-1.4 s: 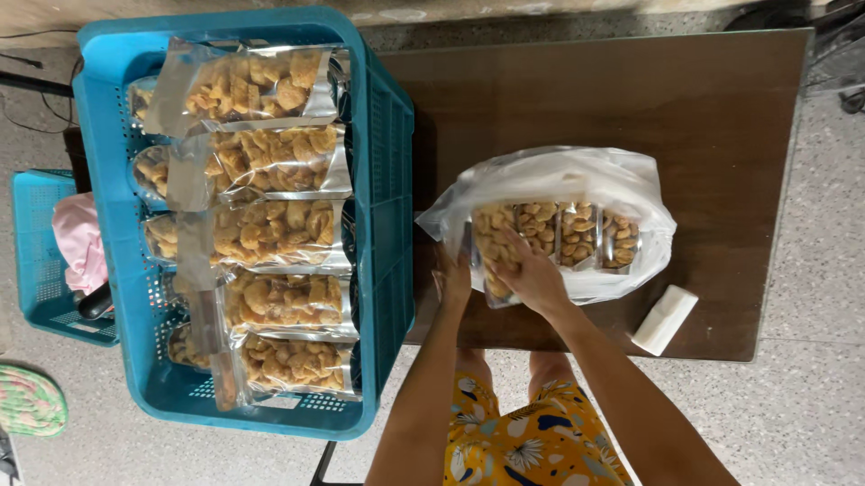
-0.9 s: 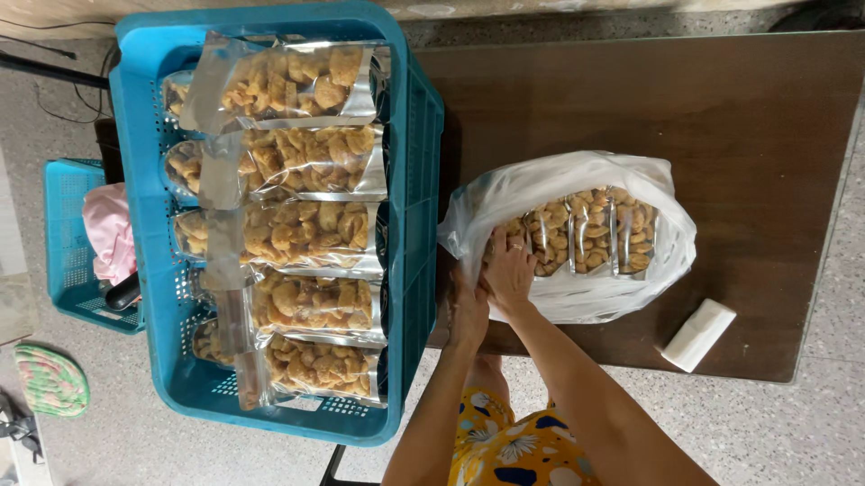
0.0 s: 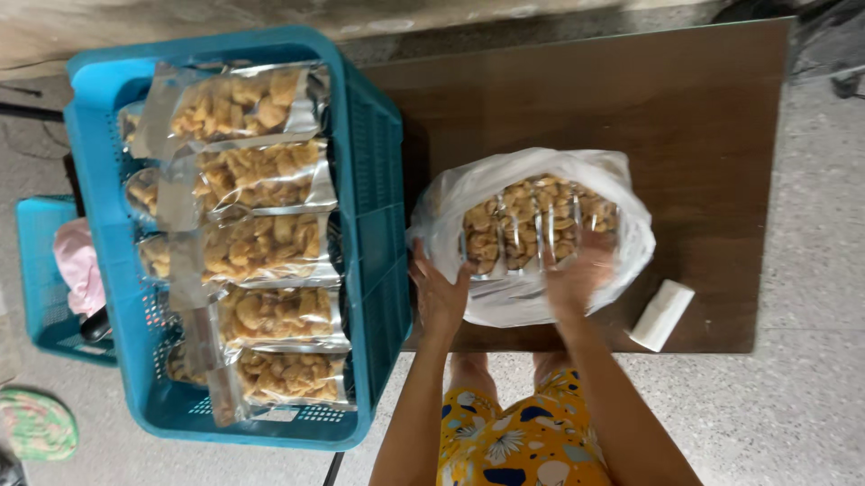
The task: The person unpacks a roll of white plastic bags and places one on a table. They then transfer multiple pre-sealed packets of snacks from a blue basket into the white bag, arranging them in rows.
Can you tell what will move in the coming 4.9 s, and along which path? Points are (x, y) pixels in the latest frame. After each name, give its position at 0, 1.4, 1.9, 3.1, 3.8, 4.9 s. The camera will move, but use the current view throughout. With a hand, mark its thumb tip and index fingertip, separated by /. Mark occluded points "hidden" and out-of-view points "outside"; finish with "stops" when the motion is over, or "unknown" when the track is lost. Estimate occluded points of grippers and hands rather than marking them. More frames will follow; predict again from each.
white plastic bag: (532, 236) (594, 230) (589, 210) (628, 250) (615, 279) (615, 279)
clear foil snack packet: (241, 104) (241, 104) (241, 104) (241, 104) (241, 104) (669, 234)
left hand: (468, 266)/(414, 237) (414, 215)/(411, 218) (624, 221)/(629, 188) (467, 237)/(459, 208) (307, 164)/(284, 163) (511, 287)/(508, 268)
right hand: (536, 245)/(579, 213) (690, 212)/(691, 202) (662, 206)/(651, 200) (655, 239)/(698, 208) (604, 210)/(622, 174) (743, 315)/(653, 224)

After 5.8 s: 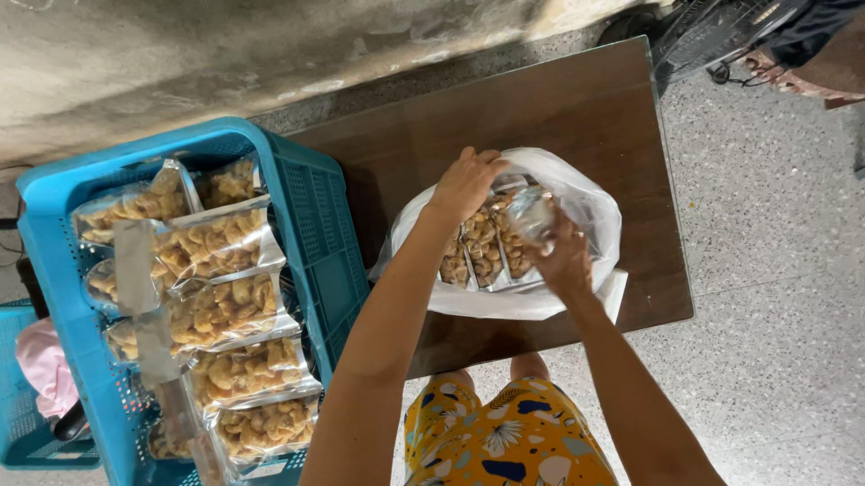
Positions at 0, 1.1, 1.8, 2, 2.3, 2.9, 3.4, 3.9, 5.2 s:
white plastic bag: (503, 236) (476, 252) (476, 252) (476, 252) (482, 222) (509, 235) (492, 247) stops
clear foil snack packet: (534, 220) (540, 225) (530, 238) stops
clear foil snack packet: (203, 247) (203, 247) (133, 292) (455, 248) (578, 217) (517, 228) (511, 229) (470, 267) (470, 267)
clear foil snack packet: (219, 312) (219, 312) (219, 312) (219, 312) (219, 312) (219, 312) (227, 292) (212, 315) (431, 272)
left hand: (483, 178)/(506, 162) (156, 241)/(117, 228) (89, 369)/(110, 362) (345, 286)/(354, 278) (508, 301)/(501, 253) (505, 330)/(521, 312) (160, 301)/(152, 310) (175, 355)/(194, 356) (281, 321)/(273, 303)
right hand: (522, 247)/(554, 206) (539, 219)/(560, 188) (370, 345)/(347, 287) (515, 288)/(482, 233) (564, 233)/(598, 212) (504, 213)/(539, 179) (501, 241)/(514, 208) (405, 347)/(389, 292) (486, 201)/(518, 178)

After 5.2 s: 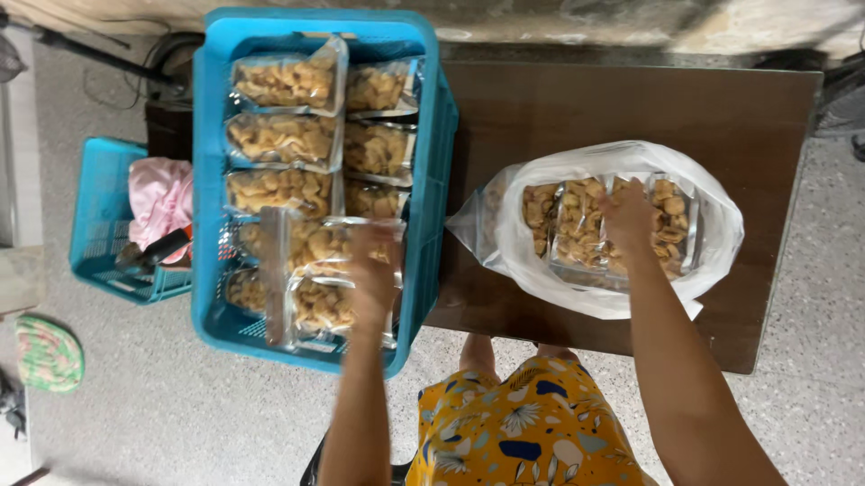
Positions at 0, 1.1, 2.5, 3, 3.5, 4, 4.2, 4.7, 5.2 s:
white plastic bag: (611, 229) (611, 229) (611, 229) (611, 229) (611, 229) (603, 231) (609, 230) (610, 221) (587, 234)
clear foil snack packet: (335, 248) (589, 242) (546, 225) stops
clear foil snack packet: (328, 308) (328, 308) (331, 315) (301, 304) (624, 260) (547, 220) (524, 221) (520, 217) (505, 220)
left hand: (385, 239)/(385, 220) (478, 252)/(476, 233) (296, 268)/(268, 257) (217, 313)/(210, 300) (510, 232)/(518, 214) (493, 220)/(503, 185) (492, 219)/(503, 179) (488, 218)/(512, 170) (499, 213)/(455, 196)
right hand: (592, 196)/(629, 184) (629, 273)/(603, 246) (579, 227)/(601, 206) (500, 310)/(493, 291) (657, 294)/(653, 284) (530, 231)/(564, 202) (511, 217)/(541, 188) (504, 202)/(525, 177) (680, 216)/(740, 202)

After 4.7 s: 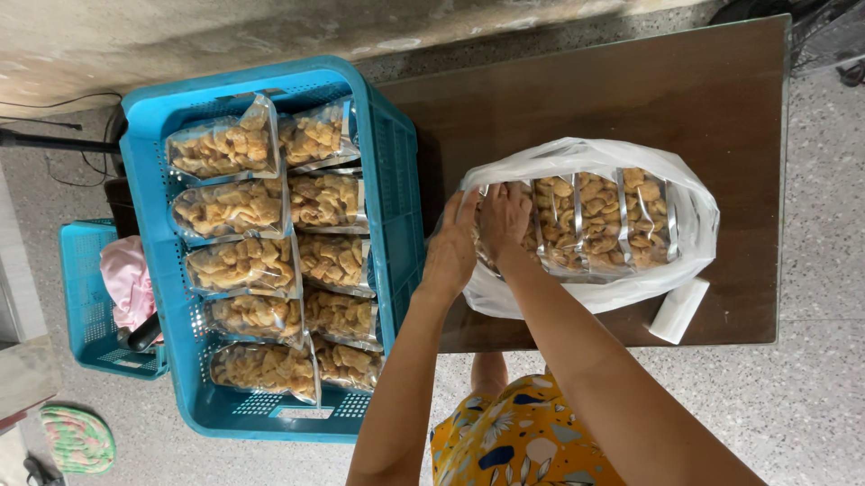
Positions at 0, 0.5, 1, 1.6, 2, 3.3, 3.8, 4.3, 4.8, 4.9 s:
white plastic bag: (584, 227) (568, 234) (565, 247) (585, 245) (585, 245) (581, 244) (602, 246) (604, 245) (592, 248) (592, 248)
clear foil snack packet: (222, 146) (222, 146) (222, 146) (222, 146) (229, 144) (602, 295) (660, 246) (661, 238) (647, 227) (640, 233)
left hand: (459, 240)/(474, 187) (472, 228)/(424, 216) (432, 223)/(425, 223) (273, 234)/(241, 226) (310, 155)/(271, 138) (559, 176)/(565, 173) (562, 169)/(591, 152) (558, 177)/(593, 149) (267, 240)/(248, 225) (271, 232)/(240, 226)
right hand: (478, 212)/(495, 183) (663, 200)/(724, 176) (699, 215)/(700, 215) (597, 243)/(606, 216) (559, 281)/(565, 255) (613, 291)/(615, 279) (654, 263)/(699, 227) (647, 262)/(694, 229) (618, 266)/(675, 223) (603, 270)/(656, 224)

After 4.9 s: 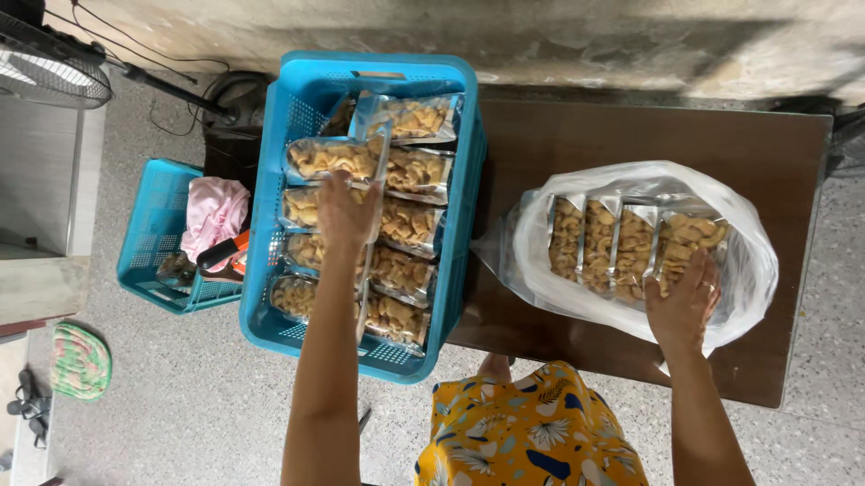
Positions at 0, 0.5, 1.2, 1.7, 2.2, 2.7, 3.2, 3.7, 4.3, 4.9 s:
white plastic bag: (635, 254) (635, 254) (635, 254) (636, 258) (657, 258) (657, 259) (657, 259) (657, 259) (643, 246) (644, 249)
clear foil snack packet: (688, 251) (717, 263) stops
clear foil snack packet: (334, 159) (329, 120) (678, 282) (655, 249) (649, 251) (668, 253) stops
clear foil snack packet: (311, 208) (311, 208) (311, 208) (311, 208) (311, 208) (346, 205) (398, 188) (668, 280) (624, 242) (617, 247)
clear foil snack packet: (308, 251) (308, 251) (308, 251) (308, 251) (308, 251) (308, 251) (308, 251) (308, 251) (308, 251) (332, 246)
left hand: (376, 184)/(352, 174) (324, 118)/(331, 124) (657, 239)/(662, 249) (606, 342)/(628, 343) (602, 329)/(622, 314) (395, 213)/(380, 216) (378, 214)/(364, 186) (632, 268)/(629, 262) (565, 308)/(566, 314) (398, 248)/(367, 238)
right hand: (646, 282)/(701, 248) (511, 262)/(543, 212) (649, 307)/(714, 279) (646, 269)/(687, 237) (638, 268)/(673, 241) (603, 257)/(648, 227) (472, 292)/(526, 237) (646, 320)/(700, 286) (603, 274)/(630, 248) (611, 269)/(650, 243)

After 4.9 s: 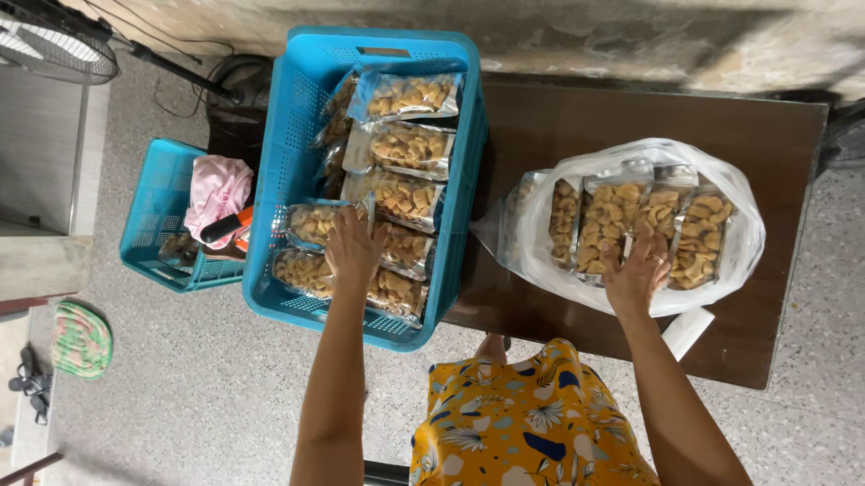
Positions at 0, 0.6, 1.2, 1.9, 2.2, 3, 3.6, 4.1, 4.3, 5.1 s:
clear foil snack packet: (608, 227) (627, 234) stops
clear foil snack packet: (324, 224) (331, 189) (676, 258) (578, 230) (582, 227) (578, 231) stops
clear foil snack packet: (307, 271) (307, 271) (307, 271) (307, 271) (307, 271) (307, 271) (290, 239) (614, 234) (674, 254) (546, 228)
left hand: (391, 227)/(360, 216) (337, 199)/(346, 221) (583, 219)/(580, 210) (539, 248)/(535, 196) (529, 248)/(537, 197) (406, 269)/(402, 239) (288, 235)/(302, 249) (602, 215)/(610, 234) (559, 234)/(551, 216) (534, 261)/(533, 211)
right hand: (602, 249)/(641, 223) (513, 264)/(568, 207) (646, 293)/(717, 251) (558, 255)/(588, 222) (570, 250)/(593, 216) (570, 238)/(605, 207) (583, 234)/(628, 194) (592, 269)/(676, 229) (643, 282)/(690, 253) (530, 259)/(549, 214)

